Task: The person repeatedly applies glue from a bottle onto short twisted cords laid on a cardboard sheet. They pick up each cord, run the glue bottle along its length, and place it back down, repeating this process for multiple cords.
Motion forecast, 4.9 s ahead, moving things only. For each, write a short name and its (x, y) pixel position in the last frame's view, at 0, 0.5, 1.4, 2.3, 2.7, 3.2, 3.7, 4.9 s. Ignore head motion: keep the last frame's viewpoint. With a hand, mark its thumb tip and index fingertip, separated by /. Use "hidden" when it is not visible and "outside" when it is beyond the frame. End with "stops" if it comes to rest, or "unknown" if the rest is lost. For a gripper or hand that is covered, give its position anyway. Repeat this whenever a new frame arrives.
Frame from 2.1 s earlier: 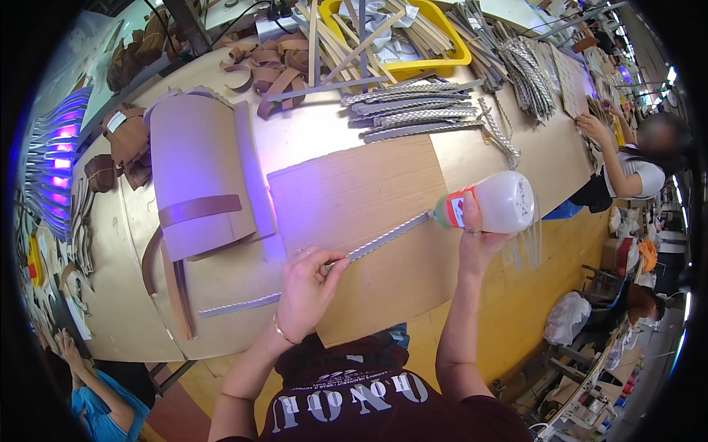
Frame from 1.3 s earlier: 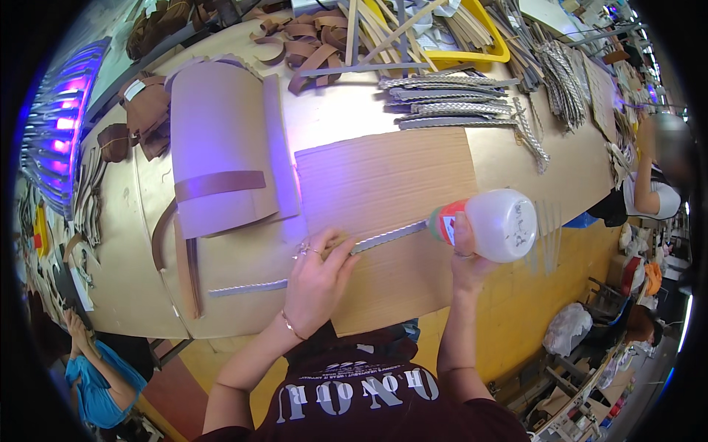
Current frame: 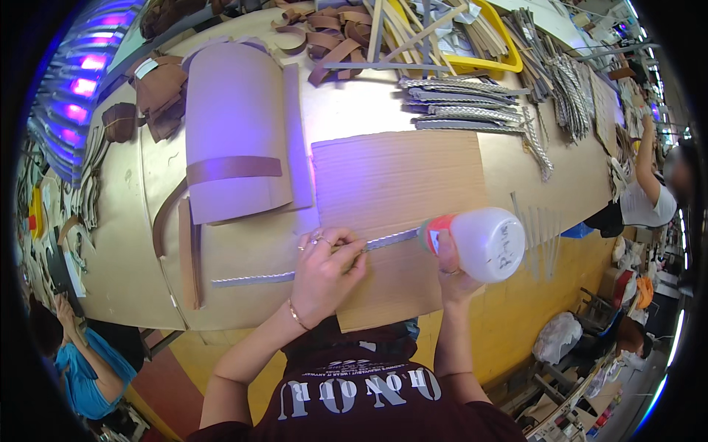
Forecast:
glue bottle with red label: (476, 242) (521, 216) (433, 246) (551, 220) (538, 223) (540, 240) (540, 255) (532, 220)
silver twisted cord: (395, 238) (409, 228) (372, 240) (364, 226) (263, 242) (274, 246) stops
left hand: (361, 257)/(363, 244) (353, 253)/(357, 241) (360, 254)/(361, 240) (315, 258)/(312, 250) (208, 269)/(204, 256) (409, 121)/(409, 108) (409, 100)/(407, 93) (445, 280)/(441, 231)
right hand: (431, 233)/(452, 222) (498, 196)/(517, 198) (380, 250)/(398, 236) (551, 207)/(554, 204) (539, 210)/(539, 206) (553, 241)/(543, 225) (551, 259)/(542, 241) (517, 208)/(529, 204)

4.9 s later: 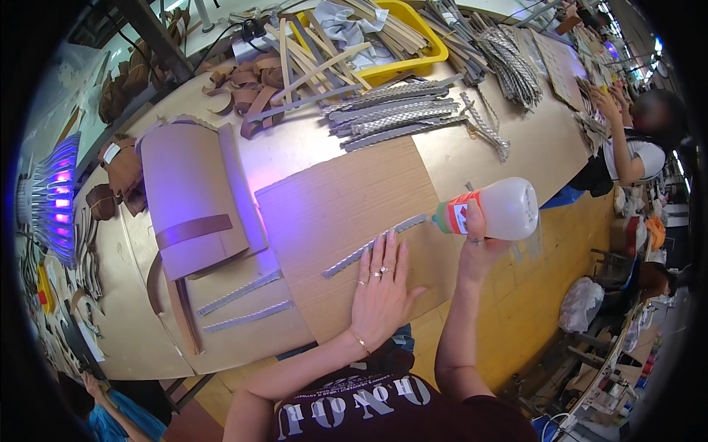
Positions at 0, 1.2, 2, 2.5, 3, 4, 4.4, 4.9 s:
glue bottle with red label: (490, 211) (415, 240) (439, 230) (498, 207) (505, 223) (496, 218) (516, 241) (508, 229)
silver twisted cord: (373, 243) (349, 262) (361, 253) (380, 242) (370, 257) hidden hidden (245, 305)
left hand: (422, 291)/(403, 245) (362, 308)/(332, 270) (365, 305)/(327, 270) (352, 300)/(323, 269) (343, 282)/(337, 270) (264, 271)/(260, 256) (360, 104)/(356, 98) (346, 255)/(340, 242)
right hand: (470, 203)/(484, 195) (369, 248)/(390, 229) (399, 240)/(420, 222) (473, 196)/(490, 192) (500, 223)/(512, 208) (503, 219)/(496, 201) (525, 242)/(515, 225) (504, 224)/(510, 213)

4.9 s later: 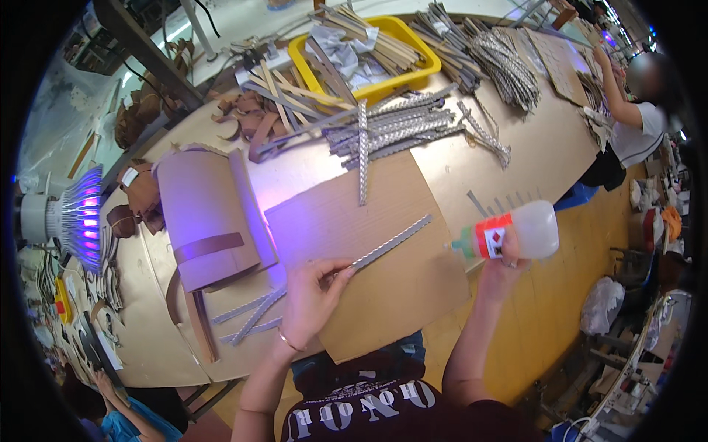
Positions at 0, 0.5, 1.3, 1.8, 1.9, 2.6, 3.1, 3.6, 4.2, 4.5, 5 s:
glue bottle with red label: (510, 234) (485, 221) (415, 254) (389, 275) (379, 278) (429, 250) (466, 239) (528, 229) (515, 220) (524, 219) (518, 230)
silver twisted cord: (382, 249) (386, 255) (350, 271) (331, 280) (406, 241) (362, 264) (384, 258) (380, 271) (246, 289) stops
brown leather strip: (171, 292) (171, 292) (171, 292) (171, 292) (171, 292) (171, 292) (171, 292) (171, 292) (171, 292) (171, 292) (163, 272)
left hand: (351, 267)/(346, 255) (375, 313)/(351, 274) (331, 294)/(322, 278) (327, 296)/(323, 286) (326, 298)/(322, 286) (339, 287)/(333, 268) (348, 277)/(347, 267) (336, 292)/(336, 285) (220, 317)/(217, 305) (209, 321)/(199, 311) (180, 303)/(174, 296)
right hand: (505, 230)/(512, 218) (461, 213)/(475, 207) (372, 258)/(381, 250) (346, 285)/(357, 269) (339, 292)/(354, 266) (385, 257)/(404, 240) (434, 236)/(454, 226) (522, 222)/(527, 213) (512, 216)/(523, 207) (523, 216)/(532, 204) (514, 226)/(523, 218)

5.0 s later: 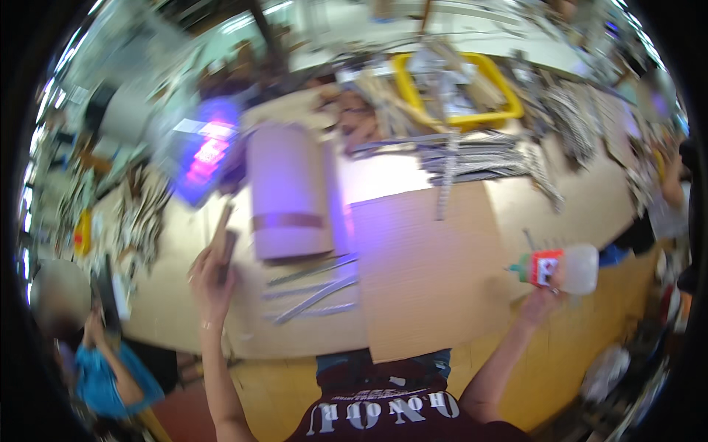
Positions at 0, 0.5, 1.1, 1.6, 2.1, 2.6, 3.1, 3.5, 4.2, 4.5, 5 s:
glue bottle with red label: (559, 270) (549, 272) (564, 279) (542, 257) (526, 256) (520, 259) (459, 280) (448, 289) (479, 275) (512, 264) (549, 257)
silver twisted cord: (448, 175) (448, 175) (452, 271) (454, 267) (454, 267) (434, 274) (405, 283) (482, 258) (457, 268) (447, 272) (463, 268)
left hand: (226, 269)/(222, 261) (451, 202)/(437, 173) (437, 274)/(440, 267) (440, 276)/(438, 270) (439, 280)/(437, 272) (393, 294)/(394, 284) (388, 294)/(396, 281) (389, 295)/(395, 280) (420, 289)/(420, 277) stops
right hand: (557, 265)/(564, 261) (547, 265)/(555, 261) (559, 272)/(563, 269) (520, 248)/(530, 247) (503, 244)/(515, 245) (494, 247)/(509, 245) (414, 284)/(431, 275) (400, 298)/(429, 273) (441, 273)/(452, 269) (480, 259)/(501, 248) (530, 244)/(543, 245)

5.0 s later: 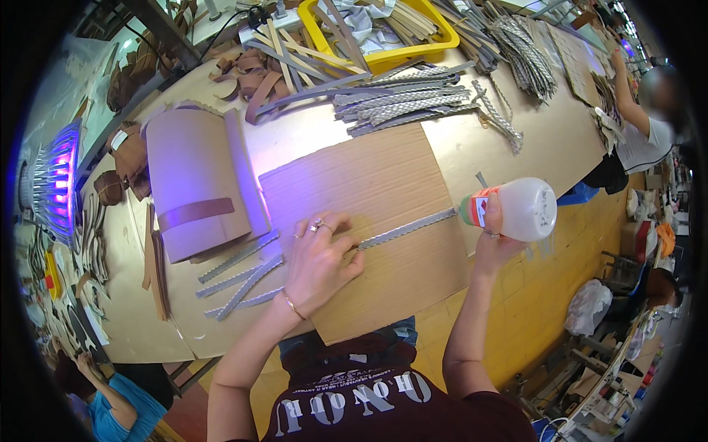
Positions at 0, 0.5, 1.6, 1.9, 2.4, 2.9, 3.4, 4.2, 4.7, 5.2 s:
glue bottle with red label: (510, 209) (426, 243) (487, 228) (509, 248) (502, 223) (490, 243) (520, 222) (488, 189) (485, 189) (435, 205)
silver twisted cord: (406, 229) (364, 244) (253, 316) stops
silver twisted cord: hidden hidden hidden hidden (356, 150) (394, 209) (383, 209) (377, 219) (382, 216) (353, 223)
left hand: (355, 255)/(354, 245) (358, 255)/(354, 245) (220, 310)/(214, 294) (387, 142)/(382, 123) (370, 149)/(367, 147) (361, 244)/(354, 207) (429, 244)/(411, 196) (433, 248)/(417, 198) (364, 281)/(332, 234) unknown
right hand: (484, 195)/(501, 193) (387, 243)/(399, 233) (487, 231)/(485, 212) (509, 247)/(510, 233) (500, 224)/(508, 209) (503, 243)/(486, 219) (503, 213)/(512, 210) (460, 177)/(476, 177) (457, 175)/(473, 177) (388, 209)/(423, 189)

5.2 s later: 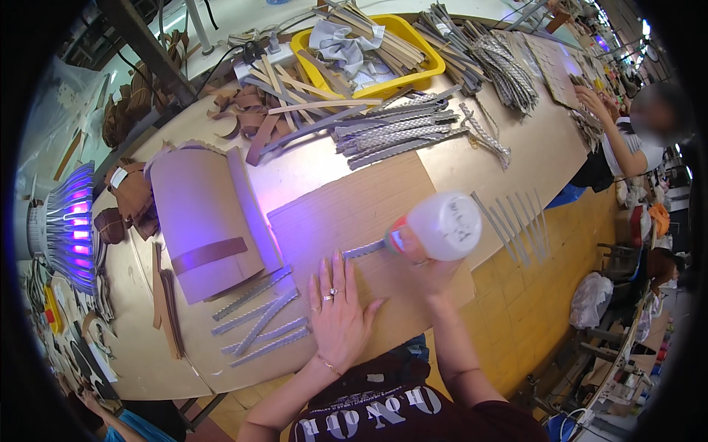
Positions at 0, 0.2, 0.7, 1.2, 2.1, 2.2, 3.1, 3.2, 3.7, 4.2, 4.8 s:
glue bottle with red label: (437, 228) (400, 239) (432, 233) (483, 208) (404, 230) (438, 223) (453, 230) (452, 232) (511, 217) (491, 197) (455, 216)
silver twisted cord: (360, 251) (349, 254) (372, 246) (393, 237) (354, 251) (375, 243) (392, 233) (392, 234) (399, 240) (404, 242) (382, 255)
right hand: (394, 236)/(425, 214) (354, 259)/(391, 219) (387, 240)/(423, 215) (449, 201)/(468, 199) (364, 242)/(399, 213) (395, 228)/(426, 208) (456, 229)/(456, 214) (453, 231)/(455, 216) (497, 213)/(497, 208) (472, 191)/(478, 190) (420, 215)/(441, 207)

